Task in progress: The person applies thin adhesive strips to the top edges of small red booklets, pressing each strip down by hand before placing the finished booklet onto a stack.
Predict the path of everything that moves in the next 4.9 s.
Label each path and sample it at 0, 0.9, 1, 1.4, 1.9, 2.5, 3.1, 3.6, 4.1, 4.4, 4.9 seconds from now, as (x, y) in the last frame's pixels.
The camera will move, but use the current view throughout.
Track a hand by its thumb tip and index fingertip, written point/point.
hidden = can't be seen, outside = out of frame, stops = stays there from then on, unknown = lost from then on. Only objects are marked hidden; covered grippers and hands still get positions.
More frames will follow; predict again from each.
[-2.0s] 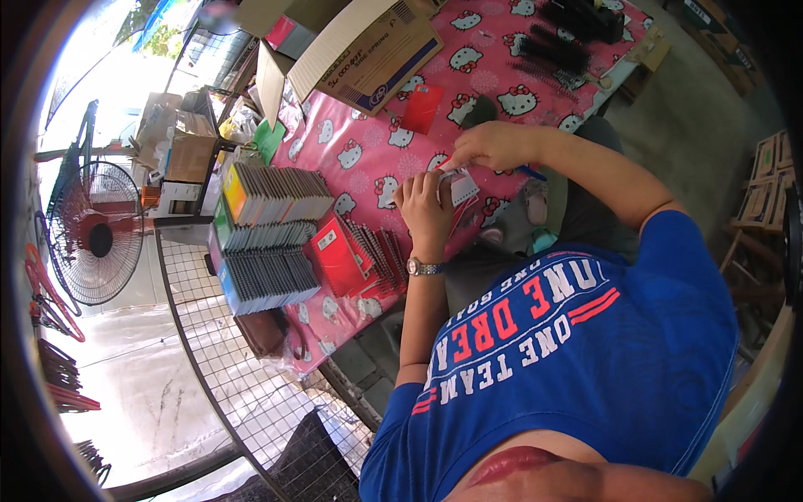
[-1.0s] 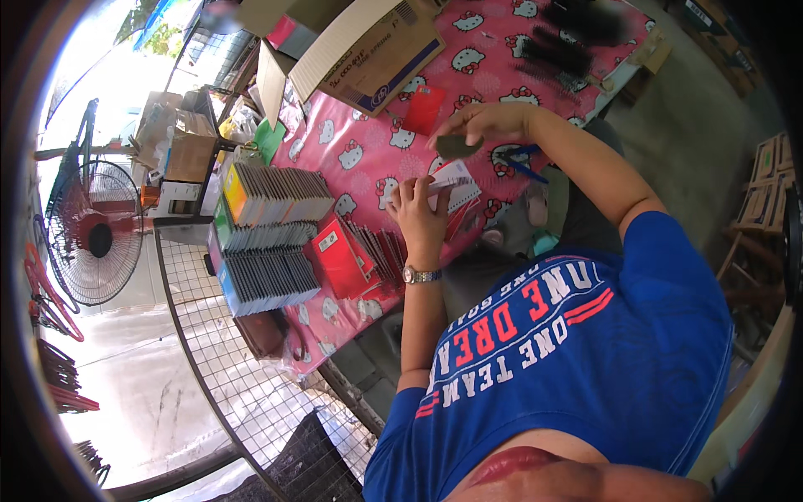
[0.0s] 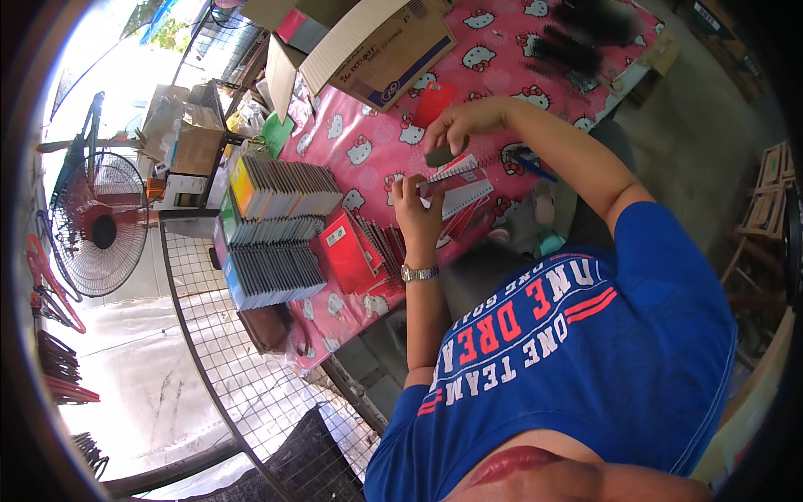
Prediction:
dark green rubber pad: (442, 153) (482, 107) (503, 104) (485, 94) stops
blue-handled pliers: (527, 161) (527, 161) (527, 161) (486, 181) (451, 209) (494, 168) (521, 142) stops
red cover sheet: (433, 105) (433, 105) (433, 105) (433, 105) (433, 105) (433, 107) (436, 186) hidden hidden hidden hidden
red spiral booklet: (449, 174) (448, 173) (448, 164) (434, 161) (423, 160) (335, 242) (344, 248) stops
red spiral booklet: (464, 193) (464, 193) (464, 193) (464, 193) (464, 193) (464, 193) (445, 190) (460, 179) (451, 178) (451, 179) (439, 184)
left hand: (438, 182)/(419, 176) (430, 183)/(417, 180) (424, 177)/(416, 174) (415, 185)/(411, 180) (412, 197)/(405, 185) (346, 229)/(339, 205) (470, 199)/(453, 177) (448, 186)/(449, 178) (468, 180)/(450, 184) (467, 180)/(450, 184) (467, 180)/(450, 177)
right hand: (457, 159)/(432, 165) (490, 120)/(476, 101) (505, 120)/(494, 89) (491, 192)/(482, 158) (447, 206)/(431, 193) (443, 113)/(432, 107) (458, 180)/(456, 176) (544, 70)/(541, 63) (483, 175)/(464, 171) stops

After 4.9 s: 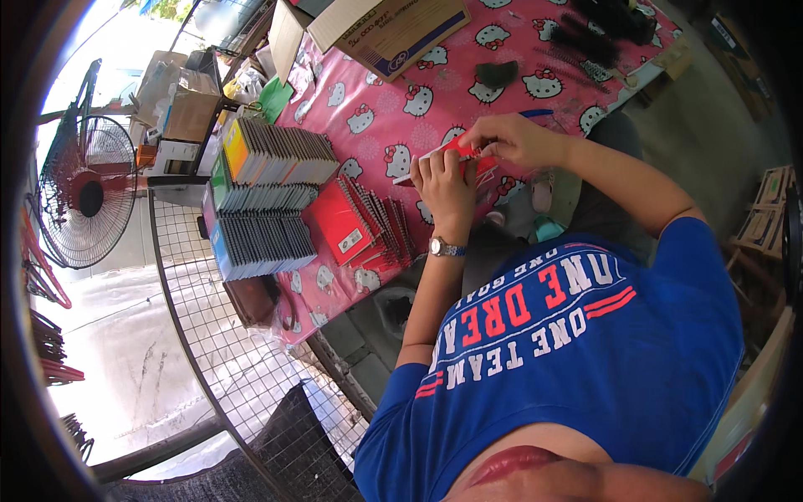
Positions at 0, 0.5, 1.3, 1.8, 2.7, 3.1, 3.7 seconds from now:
dark green rubber pad: (497, 74) (487, 75) (476, 76) (436, 129) (453, 136) (481, 90) (506, 80)
blue-handled pliers: (533, 115) (533, 115) (533, 115) (533, 115) (533, 115) (533, 115) (487, 178)
red spiral booklet: (452, 156) (435, 160) (452, 163) (442, 167) (456, 156) (453, 153) (455, 141)
left hand: (473, 159)/(455, 155) (464, 168)/(451, 154) (451, 158)/(443, 150) (438, 168)/(421, 153) (444, 163)/(426, 155) (440, 160)/(426, 159) (432, 169)/(429, 159)
right hand: (486, 153)/(471, 152) (474, 167)/(462, 151) (461, 80)/(467, 59) (451, 131)/(411, 131) (472, 141)/(434, 140) (489, 107)/(469, 83) (492, 198)/(481, 146)

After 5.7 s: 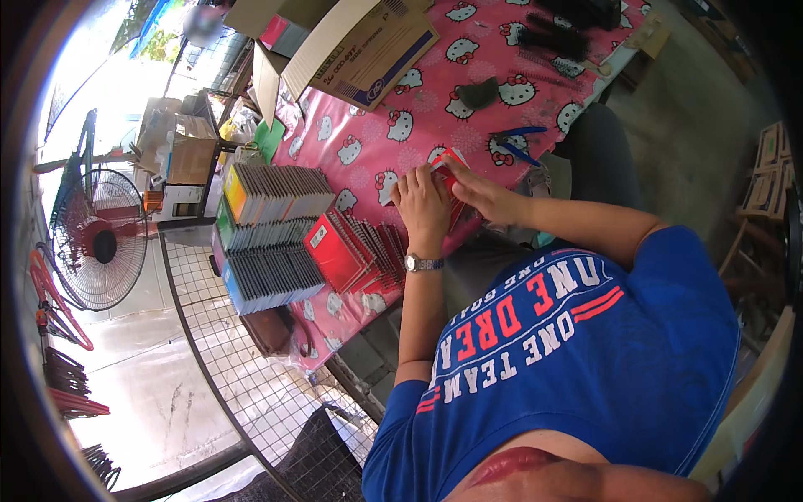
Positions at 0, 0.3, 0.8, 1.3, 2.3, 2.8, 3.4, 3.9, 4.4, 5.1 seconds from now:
dark green rubber pad: (477, 93) (477, 93) (477, 93) (477, 93) (445, 152) (428, 160) (474, 104) stops
blue-handled pliers: (514, 142) (514, 142) (514, 142) (514, 142) (514, 142) (514, 142) (510, 149) (435, 211) (450, 185) (512, 145)
red spiral booklet: (443, 172) (443, 179) (437, 183) (438, 178) (439, 183) (433, 179) (436, 169) (435, 165) (381, 190) (329, 257)
left hand: (436, 177)/(428, 165) (437, 175)/(427, 167) (446, 171)/(428, 175) (443, 185)/(431, 173) (452, 183)/(428, 174) (433, 186)/(413, 183) (410, 190)/(406, 188) (413, 192)/(408, 186) (369, 221)/(358, 212) (451, 201)/(442, 179)
right hand: (457, 182)/(445, 156) (446, 158)/(432, 144) (449, 173)/(434, 169) (443, 177)/(429, 160) (448, 131)/(427, 151) (445, 166)/(433, 162) (516, 161)/(508, 128) (456, 220)/(431, 190) (467, 199)/(445, 176) (531, 73)/(526, 64)

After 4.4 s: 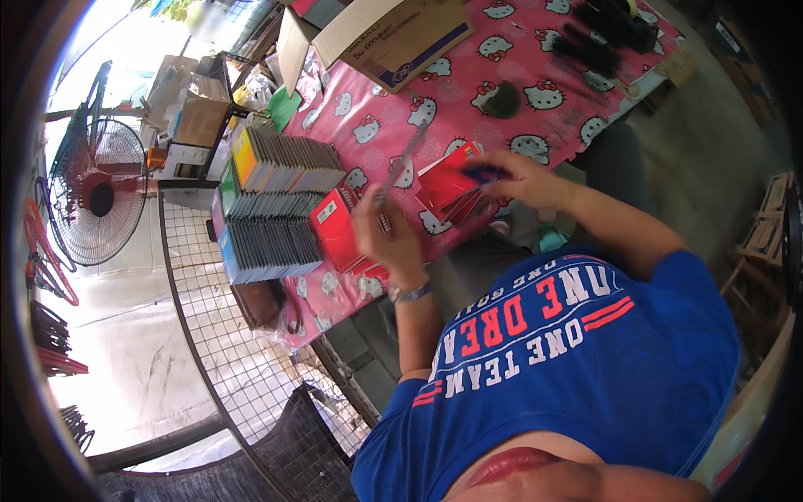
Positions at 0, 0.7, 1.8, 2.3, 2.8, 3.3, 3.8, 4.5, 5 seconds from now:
dark green rubber pad: (502, 100) (502, 100) (502, 100) (502, 100) (480, 113) (484, 145) (509, 97) (517, 98) (491, 111)
blue-handled pliers: (483, 172) (553, 143) stops
red spiral booklet: (399, 169) (336, 231) stops
red spiral booklet: (449, 179) (460, 168) (450, 166) (462, 164) (456, 175) (468, 172) (464, 163) (461, 167) (459, 176)
left hand: (384, 199)/(375, 188) (467, 191)/(462, 168) (472, 154)/(455, 152) (472, 166)/(462, 154) (460, 175)/(445, 163) (484, 175)/(461, 158) (467, 166)/(452, 156) (459, 170)/(452, 156) (449, 178)/(434, 167)
right hand: (486, 191)/(466, 166) (561, 80)/(557, 71) (483, 148)/(467, 144) (478, 161)/(464, 142) (482, 142)/(469, 128) (491, 148)/(463, 143) (495, 119)/(495, 94) (465, 164)/(462, 148) (497, 129)/(483, 118)

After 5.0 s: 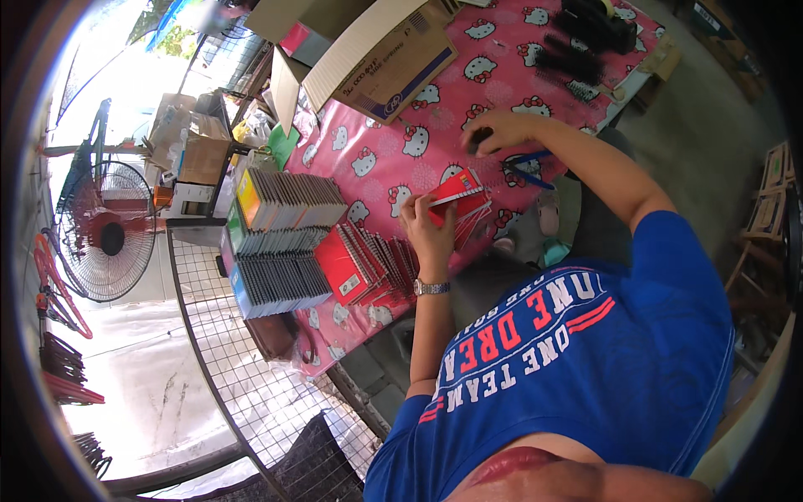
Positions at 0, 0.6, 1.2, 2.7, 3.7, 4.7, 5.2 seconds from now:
dark green rubber pad: (479, 136) (459, 166) (502, 118) (503, 117) (503, 117) (507, 123) (471, 171)
red spiral booklet: (454, 202) (460, 196) (458, 181) (338, 266) stops
left hand: (446, 204)/(430, 195) (457, 197)/(441, 190) (445, 189)/(433, 184) (335, 293)/(326, 295) (453, 189)/(449, 179) (465, 192)/(454, 180) (470, 195)/(451, 184)
right hand: (488, 151)/(474, 142) (475, 186)/(463, 181) (502, 134)/(489, 98) (548, 90)/(549, 75) (471, 173)/(456, 170) (504, 131)/(493, 115) (476, 164)/(467, 176)

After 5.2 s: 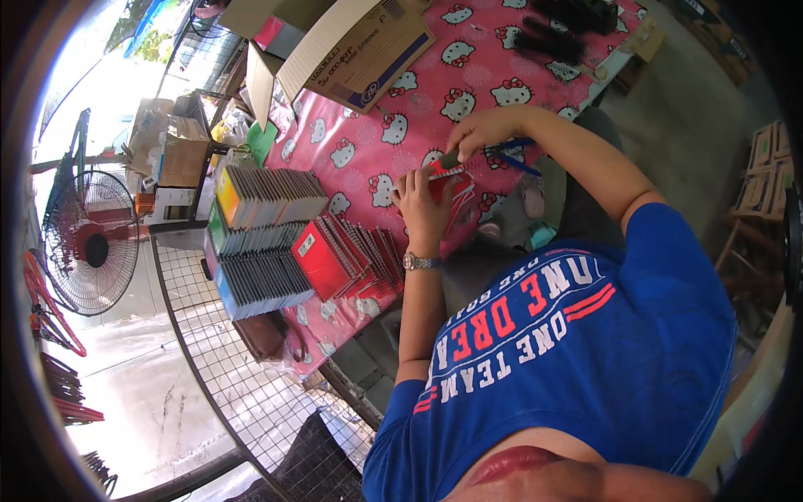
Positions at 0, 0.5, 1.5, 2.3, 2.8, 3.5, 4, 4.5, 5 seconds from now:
dark green rubber pad: (452, 156) (446, 146) (419, 162) (469, 113) stops
blue-handled pliers: (511, 154) (511, 154) (511, 154) (513, 163) (427, 207) (517, 151) stops
red spiral booklet: (440, 182) (438, 186) (435, 186) (434, 174) (437, 160) (317, 262) stops
left hand: (452, 181)/(432, 171) (445, 186)/(425, 177) (427, 188)/(410, 184) (408, 187)/(404, 181) (414, 190)/(402, 177) (314, 236)/(313, 223) (456, 201)/(450, 188) (436, 202)/(440, 191) (440, 198)/(438, 184)
right hand: (457, 149)/(448, 161) (460, 159)/(439, 164) (424, 166)/(420, 178) (517, 180)/(520, 147) (437, 209)/(431, 187) (514, 81)/(515, 68) (523, 59)/(517, 50) (467, 155)/(454, 148) (460, 151)/(446, 143)

